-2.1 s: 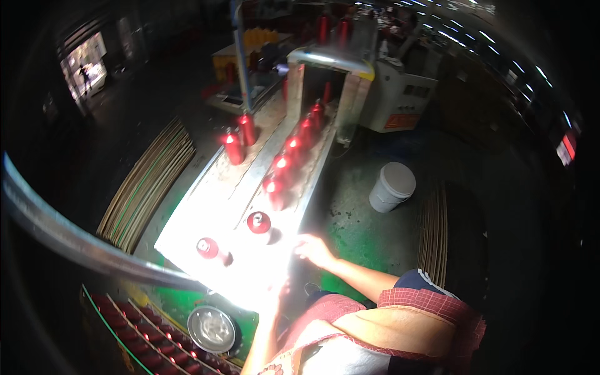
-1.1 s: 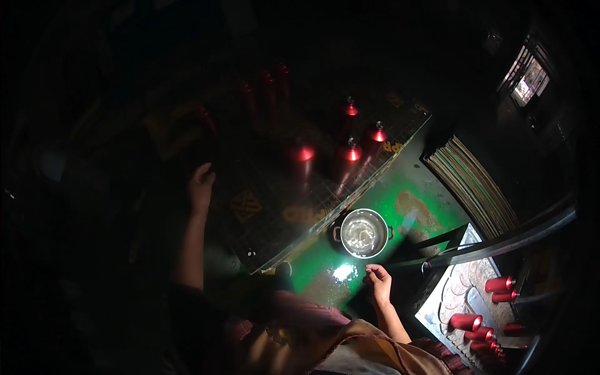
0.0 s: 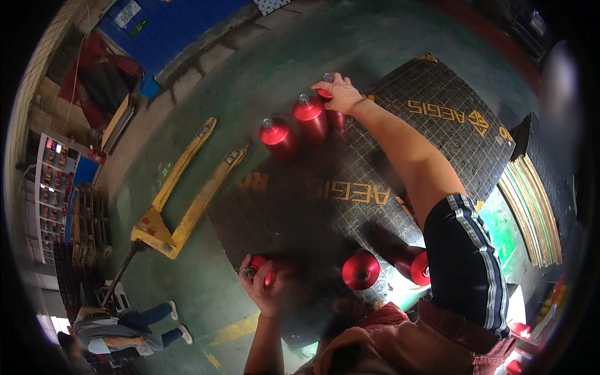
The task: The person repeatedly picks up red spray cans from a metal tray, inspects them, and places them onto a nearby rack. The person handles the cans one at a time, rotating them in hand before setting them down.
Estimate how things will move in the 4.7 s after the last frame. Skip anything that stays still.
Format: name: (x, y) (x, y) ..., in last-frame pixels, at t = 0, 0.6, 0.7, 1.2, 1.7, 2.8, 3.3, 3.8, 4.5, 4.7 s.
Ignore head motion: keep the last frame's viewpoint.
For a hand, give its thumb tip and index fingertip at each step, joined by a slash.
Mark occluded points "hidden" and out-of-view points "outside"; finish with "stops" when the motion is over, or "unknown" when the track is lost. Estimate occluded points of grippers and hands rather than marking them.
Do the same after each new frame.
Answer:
red metal can: (264, 272) (233, 210) (252, 236) (372, 339) (431, 241) hidden hidden outside hidden hidden
red metal can: (333, 103) (373, 90) (449, 158) (479, 258) (496, 271) hidden hidden hidden hidden hidden
left hand: (279, 275)/(269, 265) (244, 215)/(238, 206) (245, 237)/(241, 229) (364, 310)/(382, 296) (426, 239)/(439, 242) unknown
right hand: (328, 108)/(314, 89) (379, 100)/(395, 67) (473, 189)/(497, 155) (491, 277)/(484, 265) (485, 276)/(482, 263) unknown

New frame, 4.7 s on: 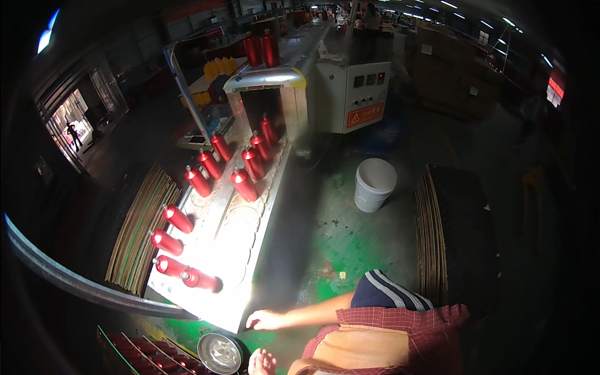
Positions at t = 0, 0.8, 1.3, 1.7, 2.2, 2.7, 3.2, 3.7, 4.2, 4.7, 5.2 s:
red metal can: hidden hidden hidden hidden hidden outside (141, 360) outside outside hidden hidden
right hand: (257, 330)/(249, 328) outside unknown

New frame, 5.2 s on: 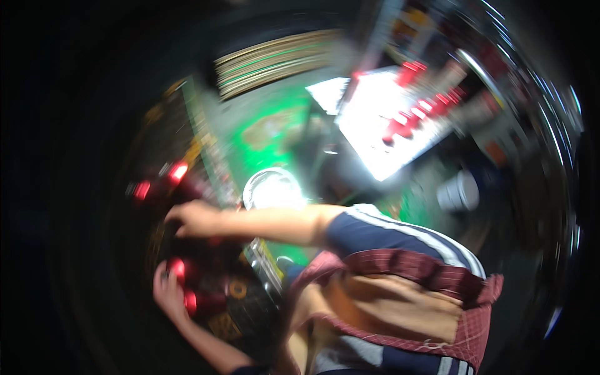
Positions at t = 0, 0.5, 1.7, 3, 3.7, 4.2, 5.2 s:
red metal can: (202, 303) (232, 298) (480, 178) (437, 98) (434, 84) (432, 90) (455, 121)
red metal can: (186, 274) (199, 272) (431, 150) (400, 111) (417, 104) stops
red metal can: (202, 234) (200, 240) (451, 193) (421, 104) (431, 98) stops
red metal can: hidden hidden (451, 218) (433, 118) (440, 96) stops
left hand: (175, 276)/(165, 265) (191, 267)/(180, 262) (484, 208)/(483, 204) (431, 93)/(429, 91) (431, 85)/(429, 79) (438, 88)/(436, 82) (420, 201)/(416, 195)
right hand: (182, 239)/(168, 222) (206, 231)/(195, 219) (475, 194)/(475, 191) (441, 91)/(439, 88) (449, 73)/(450, 70) (477, 122)/(478, 119) (409, 196)/(404, 191)

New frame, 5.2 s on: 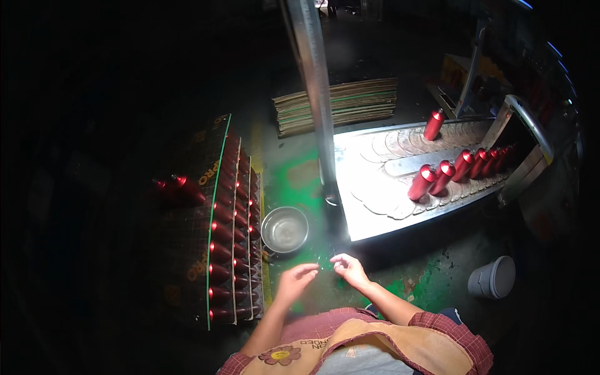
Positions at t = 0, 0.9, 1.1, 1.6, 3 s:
red metal can: (167, 190) (167, 190) (164, 188) (166, 208) (450, 161)
red metal can: (189, 190) (132, 166) (127, 155) (163, 160) (477, 153)
left hand: (315, 273)/(317, 266) (134, 199)/(131, 191) (144, 171)/(140, 161) (147, 194)/(144, 188) (422, 181)/(425, 172)
right hand: (337, 268)/(333, 261) (151, 176)/(145, 169) (151, 173)/(145, 166) (185, 176)/(184, 165) (470, 152)/(472, 144)

